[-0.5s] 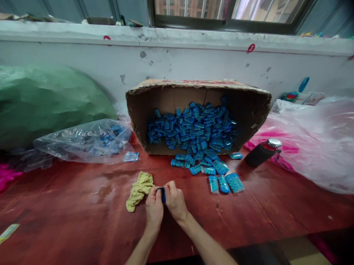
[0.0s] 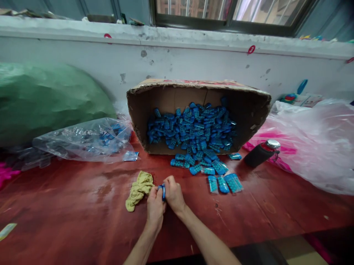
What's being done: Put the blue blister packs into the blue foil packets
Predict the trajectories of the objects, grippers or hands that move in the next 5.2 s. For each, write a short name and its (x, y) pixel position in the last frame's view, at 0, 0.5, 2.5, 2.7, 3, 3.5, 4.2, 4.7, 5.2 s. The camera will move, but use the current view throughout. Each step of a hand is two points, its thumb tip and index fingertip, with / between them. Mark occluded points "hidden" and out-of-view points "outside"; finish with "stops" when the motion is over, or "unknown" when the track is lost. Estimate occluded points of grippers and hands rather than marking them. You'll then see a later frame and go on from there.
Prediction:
stack of blue foil packets: (163, 192) (159, 187) (160, 175) (159, 177) (161, 177) (162, 181) stops
yellow cloth: (139, 190) (139, 190) (139, 190) (139, 190) (139, 190) (141, 180) (162, 175) (154, 168) (149, 165)
left hand: (161, 189)/(162, 193) (163, 186)/(163, 187) (158, 175)/(156, 174) unknown
right hand: (165, 184)/(163, 187) (163, 183)/(162, 186) (163, 174)/(160, 169) (165, 176)/(160, 169) (164, 180)/(162, 168) (138, 190)/(134, 180) (161, 177)/(157, 176) (155, 173)/(151, 169) (187, 155)/(186, 151)

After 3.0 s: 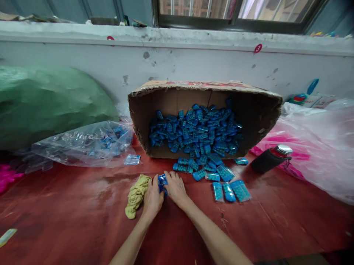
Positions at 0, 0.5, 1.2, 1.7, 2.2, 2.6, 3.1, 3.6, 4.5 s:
yellow cloth: (138, 195) (142, 185) (163, 180) (156, 172) (150, 169) (149, 173) stops
blue foil packet: hidden hidden hidden hidden hidden hidden (160, 192) (155, 207) (159, 210)
bunch of blue blister packs: (199, 167) (199, 167) (199, 167) (199, 167) (204, 165) (213, 179) (211, 186) stops
left hand: (161, 191)/(158, 176) (136, 196)/(138, 186) (160, 182)/(162, 182) (150, 175)/(152, 177) (156, 162)/(154, 158) (190, 174)/(190, 168) (148, 194)/(150, 189) (159, 206)/(159, 206) (160, 211)/(159, 214)
right hand: (165, 185)/(164, 172) (138, 196)/(135, 186) (163, 182)/(158, 181) (157, 178)/(152, 173) (190, 159)/(188, 154) (192, 169)/(189, 169) (165, 193)/(165, 191) (164, 206)/(160, 198) (162, 213)/(163, 216)

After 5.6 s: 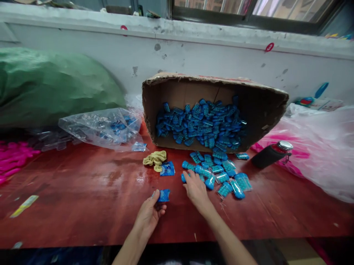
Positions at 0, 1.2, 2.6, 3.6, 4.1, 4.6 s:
blue foil packet: (163, 196) (159, 193) (161, 189) (170, 190) (169, 188) (169, 192)
blue blister pack: (188, 178) (180, 185) (175, 190) (170, 197) (169, 195) (170, 198)
left hand: (160, 191)/(161, 196) (156, 189)/(158, 195) (162, 185)/(161, 187) (169, 190)/(172, 187) (171, 187)/(174, 186) (171, 192)/(175, 189)
right hand: (184, 184)/(181, 177) (180, 185)/(185, 178) (177, 189)/(182, 184) (174, 206)/(171, 178) stops

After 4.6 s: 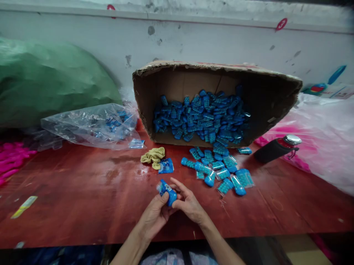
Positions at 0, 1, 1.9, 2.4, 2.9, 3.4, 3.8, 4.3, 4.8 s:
blue foil packet: (167, 192) (156, 193) (156, 190) (158, 191) (160, 193) (161, 194) (161, 196) (161, 198) (163, 200)
blue blister pack: (169, 195) (158, 195) (157, 191) (159, 192) (161, 194) (162, 195) (162, 197) (162, 200) (164, 202)
left hand: (169, 192)/(173, 189) (158, 195)/(161, 193) (151, 188)/(162, 195) (151, 184)/(155, 191) (155, 191)/(158, 191) (155, 190)/(159, 190) (154, 191)/(155, 185) (158, 196)/(160, 190) (161, 195)/(164, 194)
right hand: (172, 206)/(171, 180) (164, 198)/(161, 185) (162, 190)/(159, 188) (163, 192)/(160, 189) (163, 199)/(162, 182) (166, 196)/(162, 186) (164, 201)/(163, 188) (162, 209)/(165, 186) (166, 207)/(165, 188)

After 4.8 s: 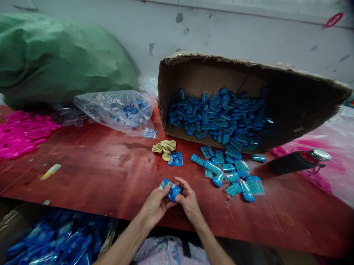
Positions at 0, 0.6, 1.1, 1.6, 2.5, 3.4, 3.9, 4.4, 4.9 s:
stack of blue foil packets: (176, 159) (176, 159) (175, 159) (174, 165) (180, 173) stops
blue foil packet: (170, 190) (130, 172) (104, 155) stops
blue blister pack: (171, 191) (130, 172) (104, 155) stops
left hand: (170, 185)/(173, 184) (137, 169)/(134, 163) (169, 164)/(171, 156) (166, 152)/(167, 144) (175, 174)/(177, 164) (164, 172)/(163, 162) (176, 186)/(175, 185) (176, 185)/(175, 184) (175, 183)/(173, 186)
right hand: (175, 197)/(175, 179) (183, 164)/(179, 162) (176, 169)/(174, 160) (172, 171)/(173, 158) (178, 184)/(179, 172) (182, 189)/(178, 183) (183, 189)/(179, 181) (180, 183)/(180, 190) (182, 181)/(180, 193)

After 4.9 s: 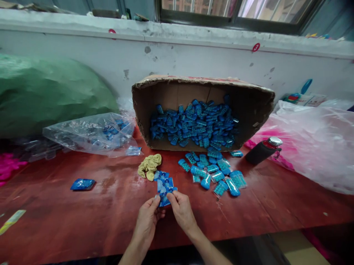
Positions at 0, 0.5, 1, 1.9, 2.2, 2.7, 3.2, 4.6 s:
blue foil packet: (165, 197) (161, 203) (164, 202) (161, 198) (161, 201) (166, 203) (166, 206) (145, 204)
blue blister pack: (184, 165) (183, 165) (181, 191) (170, 202) (167, 206) (169, 208) (169, 212) (147, 206)
left hand: (163, 196)/(162, 200) (156, 199)/(159, 207) (157, 197)/(161, 205) (157, 197)/(159, 197) (158, 200)/(158, 197) (164, 199)/(169, 200) (167, 207)/(173, 199) (148, 205)/(149, 201)
right hand: (169, 192)/(170, 206) (182, 167)/(182, 158) (184, 192)/(186, 180) (173, 210)/(172, 199) (172, 208)/(170, 196) (171, 214)/(173, 187) (172, 230)/(170, 190) (158, 216)/(153, 201)

